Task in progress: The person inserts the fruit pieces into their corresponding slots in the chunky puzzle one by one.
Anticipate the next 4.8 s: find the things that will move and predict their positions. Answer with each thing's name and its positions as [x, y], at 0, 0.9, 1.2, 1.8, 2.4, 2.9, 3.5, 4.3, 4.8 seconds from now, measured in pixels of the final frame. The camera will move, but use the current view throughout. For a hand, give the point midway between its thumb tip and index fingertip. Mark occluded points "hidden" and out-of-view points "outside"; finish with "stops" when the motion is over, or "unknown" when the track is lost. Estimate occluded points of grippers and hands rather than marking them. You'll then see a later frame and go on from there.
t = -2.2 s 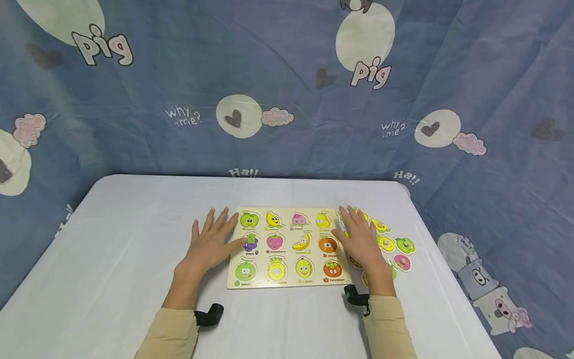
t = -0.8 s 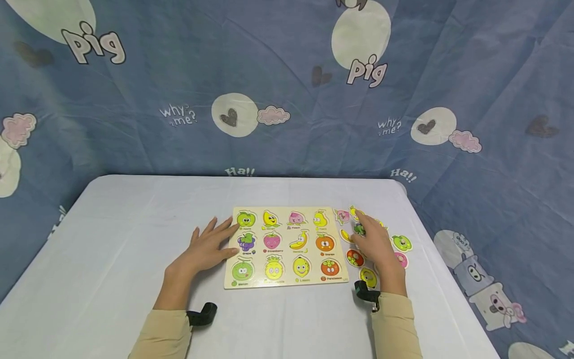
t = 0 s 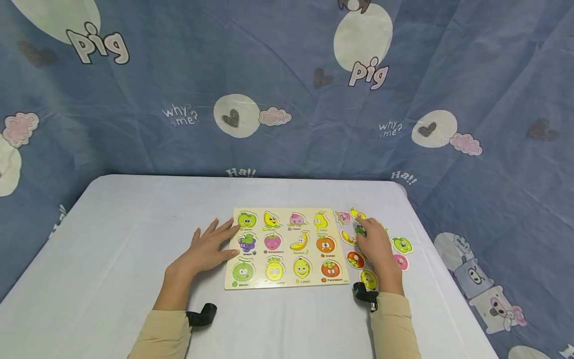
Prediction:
purple grape puzzle piece: [361, 229] [360, 231] [360, 231] [360, 229] [357, 226] [349, 225] [339, 227] [326, 229] [314, 229]
right hand: [348, 225] [350, 230] [351, 230] [353, 228] [348, 227] [341, 228] [331, 228] [318, 228] [308, 229]

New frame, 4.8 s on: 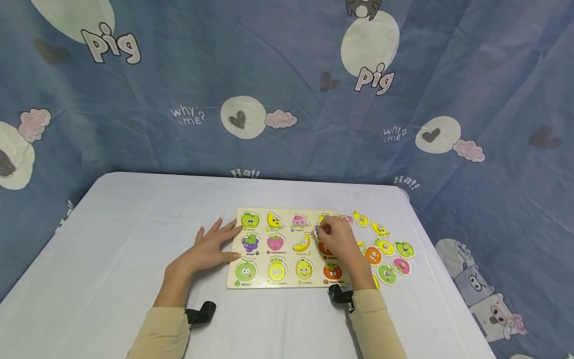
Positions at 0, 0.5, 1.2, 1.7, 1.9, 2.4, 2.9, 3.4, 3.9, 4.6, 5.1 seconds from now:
purple grape puzzle piece: [317, 230] [307, 230] [296, 232] [288, 232] [283, 233] [275, 234] [268, 237] [262, 238] [256, 240] [250, 242] [248, 243]
right hand: [311, 230] [301, 231] [289, 232] [282, 232] [277, 232] [270, 234] [262, 236] [256, 237] [250, 238] [242, 241] [240, 241]

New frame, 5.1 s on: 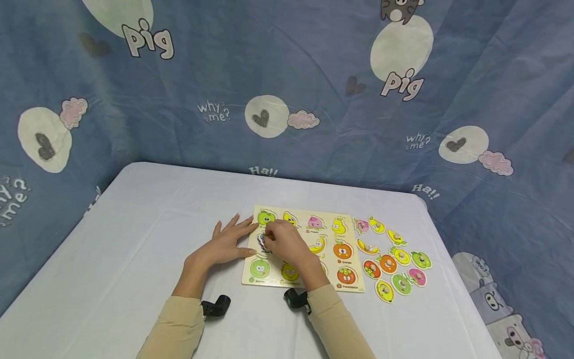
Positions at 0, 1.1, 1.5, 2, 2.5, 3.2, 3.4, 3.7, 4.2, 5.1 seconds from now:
right hand: [256, 238] [254, 239] [257, 238] [268, 235] [282, 230] [298, 226] [304, 226] [311, 225] [322, 226] [353, 234]

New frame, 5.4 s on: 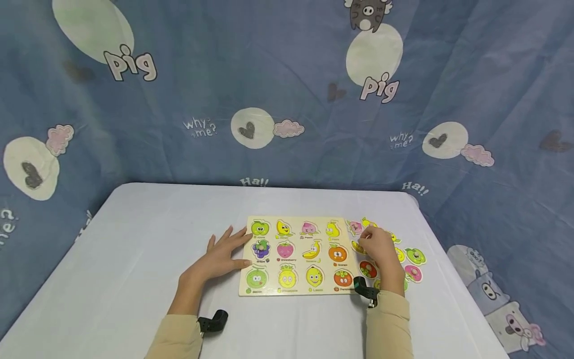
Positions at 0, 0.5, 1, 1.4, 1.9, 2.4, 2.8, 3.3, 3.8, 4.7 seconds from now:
yellow banana puzzle piece: [358, 247] [358, 248] [357, 246] [357, 246] [353, 246] [344, 245] [336, 245] [329, 248] [322, 248] [312, 252]
right hand: [351, 240] [349, 248] [349, 248] [351, 246] [345, 244] [336, 242] [329, 243] [322, 244] [316, 245] [308, 249]

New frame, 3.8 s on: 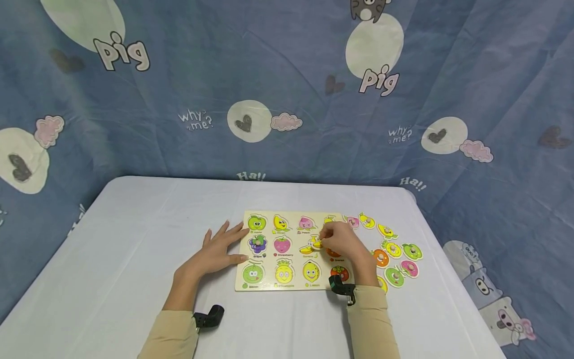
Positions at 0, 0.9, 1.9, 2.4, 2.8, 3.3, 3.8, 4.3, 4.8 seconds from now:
yellow banana puzzle piece: [318, 244] [309, 248] [307, 249] [308, 249] [308, 249] [308, 248] stops
right hand: [313, 241] [304, 245] [300, 246] [301, 246] [302, 246] [302, 246] [311, 239] [321, 235] [334, 236]

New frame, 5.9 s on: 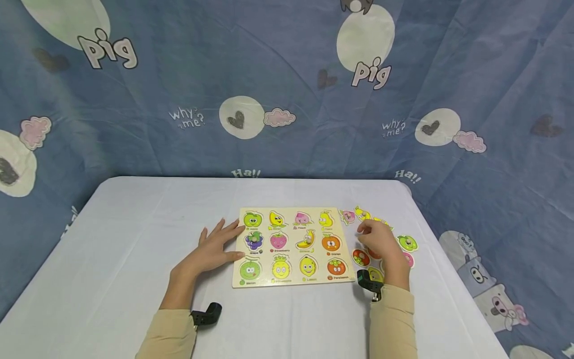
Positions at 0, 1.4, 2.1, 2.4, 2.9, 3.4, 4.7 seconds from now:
orange fruit puzzle piece: hidden [375, 250] [372, 245] [369, 243] [359, 241] [352, 239] [331, 240]
right hand: [348, 235] [364, 250] [362, 244] [360, 242] [351, 240] [343, 239] [323, 239]

